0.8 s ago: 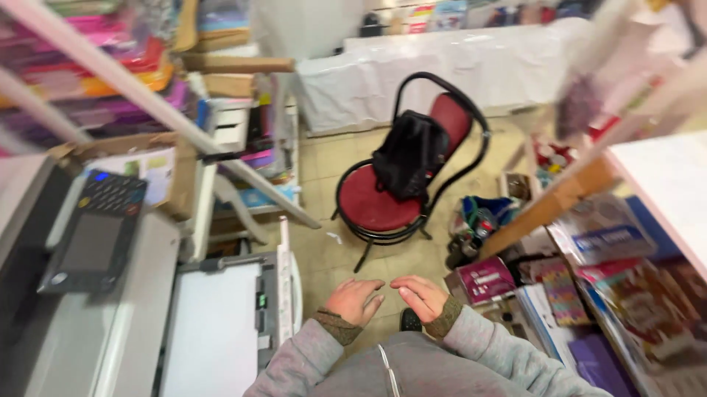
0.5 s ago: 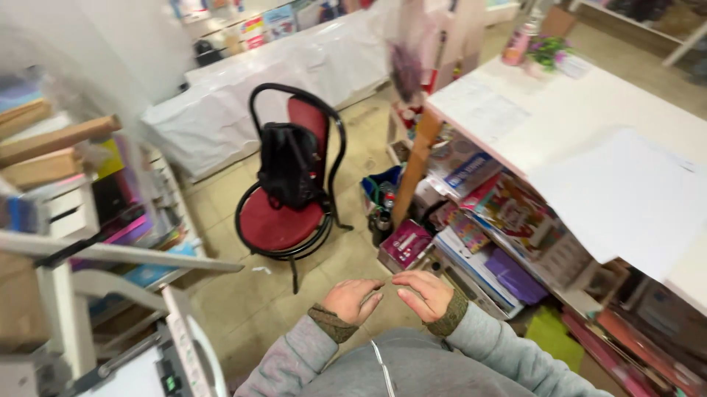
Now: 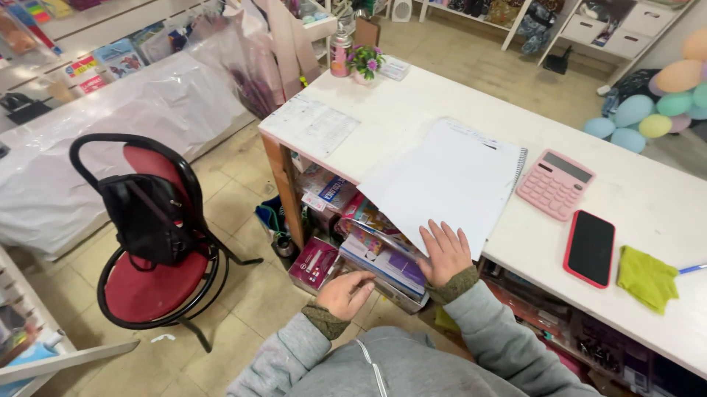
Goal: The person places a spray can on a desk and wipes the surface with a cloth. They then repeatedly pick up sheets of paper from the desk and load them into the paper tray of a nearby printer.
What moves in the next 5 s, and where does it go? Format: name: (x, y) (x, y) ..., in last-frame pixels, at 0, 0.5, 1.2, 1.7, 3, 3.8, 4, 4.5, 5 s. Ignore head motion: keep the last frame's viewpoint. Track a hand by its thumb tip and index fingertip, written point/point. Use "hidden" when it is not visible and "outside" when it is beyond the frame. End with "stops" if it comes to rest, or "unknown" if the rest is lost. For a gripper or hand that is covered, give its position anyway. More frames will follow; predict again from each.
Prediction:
white paper sheet: (439, 190) (380, 200) (134, 333) outside outside outside stops
left hand: (370, 289)/(371, 278) (376, 249)/(381, 246) outside/(159, 392) outside outside outside outside (295, 324)/(294, 310) (431, 261)/(431, 253)
right hand: (419, 259)/(422, 231) (402, 274)/(392, 260) (217, 323)/(205, 301) outside outside outside outside (315, 318)/(310, 300) (482, 245)/(484, 224)

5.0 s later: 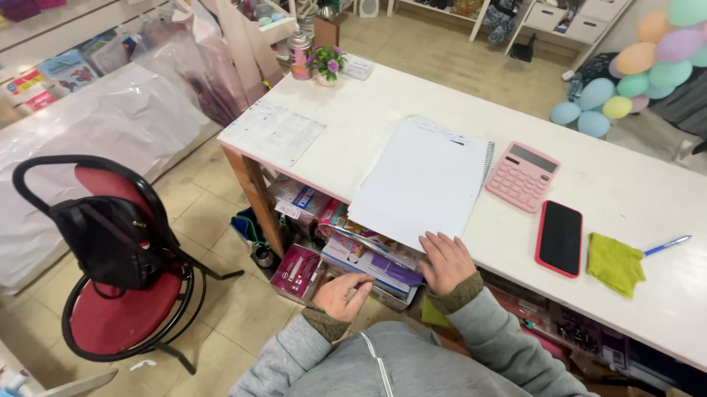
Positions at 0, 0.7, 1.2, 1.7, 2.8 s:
white paper sheet: (420, 187) (422, 183) (400, 189) (279, 248) outside
left hand: (367, 288)/(369, 278) (395, 268)/(396, 261) (372, 252)/(377, 236) (281, 295)/(285, 280) outside
right hand: (421, 265)/(422, 242) (438, 257)/(440, 248) (414, 262)/(415, 255) (313, 318)/(303, 308) outside

